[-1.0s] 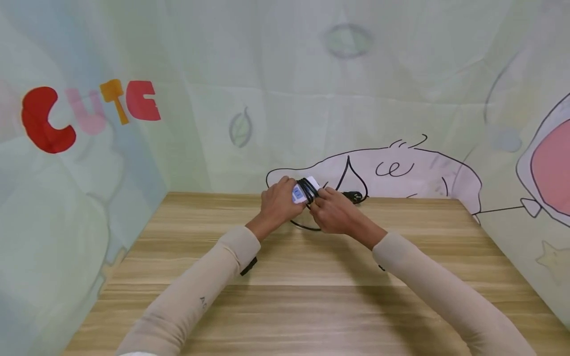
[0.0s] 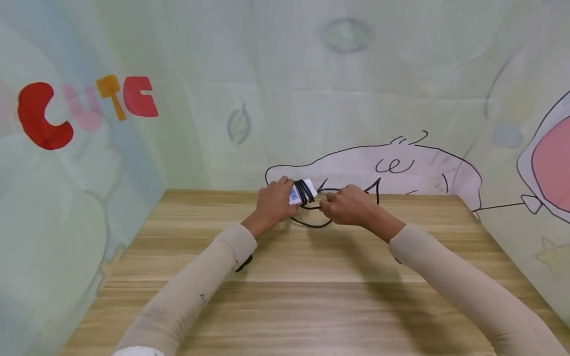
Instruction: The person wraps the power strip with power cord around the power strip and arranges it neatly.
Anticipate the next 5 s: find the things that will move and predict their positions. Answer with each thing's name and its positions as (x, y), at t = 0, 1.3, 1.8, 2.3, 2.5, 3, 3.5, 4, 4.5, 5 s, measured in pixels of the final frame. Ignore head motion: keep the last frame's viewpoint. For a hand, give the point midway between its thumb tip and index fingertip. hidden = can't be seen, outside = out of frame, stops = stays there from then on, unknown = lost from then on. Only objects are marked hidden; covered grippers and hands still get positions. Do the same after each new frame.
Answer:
white power strip with black cord: (300, 192) (293, 189) (300, 196) (309, 199) (310, 198) (312, 206) (314, 197) (314, 183) stops
left hand: (284, 195) (275, 190) (282, 195) (289, 198) (289, 198) (293, 202) (297, 196) (300, 185) (292, 182) (292, 186)
right hand: (317, 208) (326, 209) (318, 198) (312, 180) (307, 178) (308, 172) (305, 170) unknown

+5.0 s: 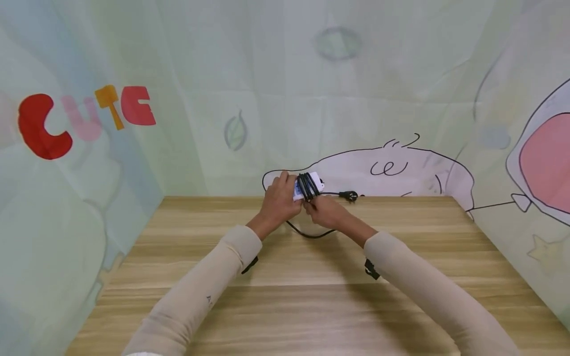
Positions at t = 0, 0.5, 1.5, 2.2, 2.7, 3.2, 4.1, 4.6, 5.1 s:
white power strip with black cord: (305, 186) (307, 187) (304, 189) (302, 204) (304, 213) (307, 214) (319, 193) (315, 185) (306, 186)
left hand: (287, 189) (288, 190) (285, 190) (284, 202) (286, 210) (290, 210) (303, 194) (296, 186) (286, 187)
right hand: (296, 210) (306, 215) (317, 217) (312, 203) (303, 199) (302, 199) (308, 187) (306, 201) (297, 206)

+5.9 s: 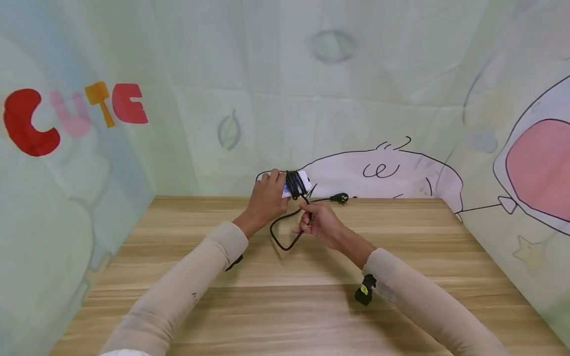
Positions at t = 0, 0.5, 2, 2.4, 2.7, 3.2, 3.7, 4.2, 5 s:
white power strip with black cord: (293, 184) (289, 184) (304, 204) (307, 200) (307, 197) (310, 196) (312, 189) (311, 185) (303, 179)
left hand: (275, 185) (273, 184) (287, 201) (290, 199) (291, 198) (295, 196) (297, 190) (292, 186) (285, 184)
right hand: (290, 207) (289, 214) (298, 187) (300, 181) (301, 178) (300, 185) (301, 203) (299, 206) (294, 208)

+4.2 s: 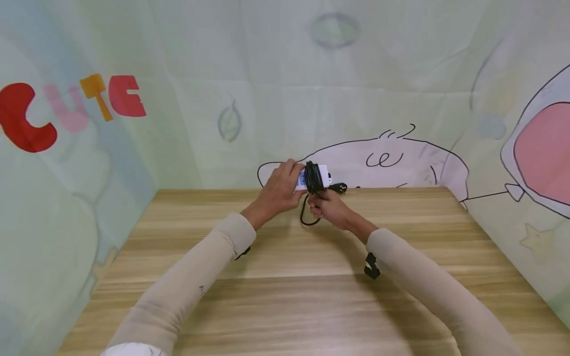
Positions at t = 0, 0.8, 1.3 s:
white power strip with black cord: (312, 177) (304, 171) (299, 169)
left hand: (293, 178) (286, 176) (280, 173)
right hand: (300, 198) (296, 200) (297, 210)

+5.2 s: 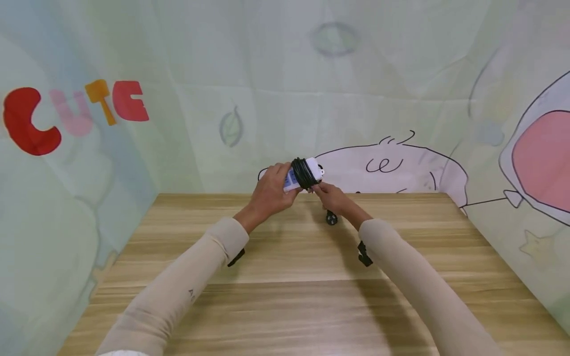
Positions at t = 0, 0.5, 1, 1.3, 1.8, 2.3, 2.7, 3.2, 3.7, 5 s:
white power strip with black cord: (301, 174) (292, 178) (294, 184) (297, 189) (298, 191) (306, 202) (306, 205) (303, 206) (304, 206) (308, 212)
left hand: (285, 177) (276, 181) (279, 187) (281, 192) (281, 194) (288, 203) (290, 206) (289, 209) (288, 208) (296, 202)
right hand: (301, 190) (295, 201) (298, 204) (296, 222) (298, 214) (300, 193) (299, 193) (296, 190) (292, 190) (304, 202)

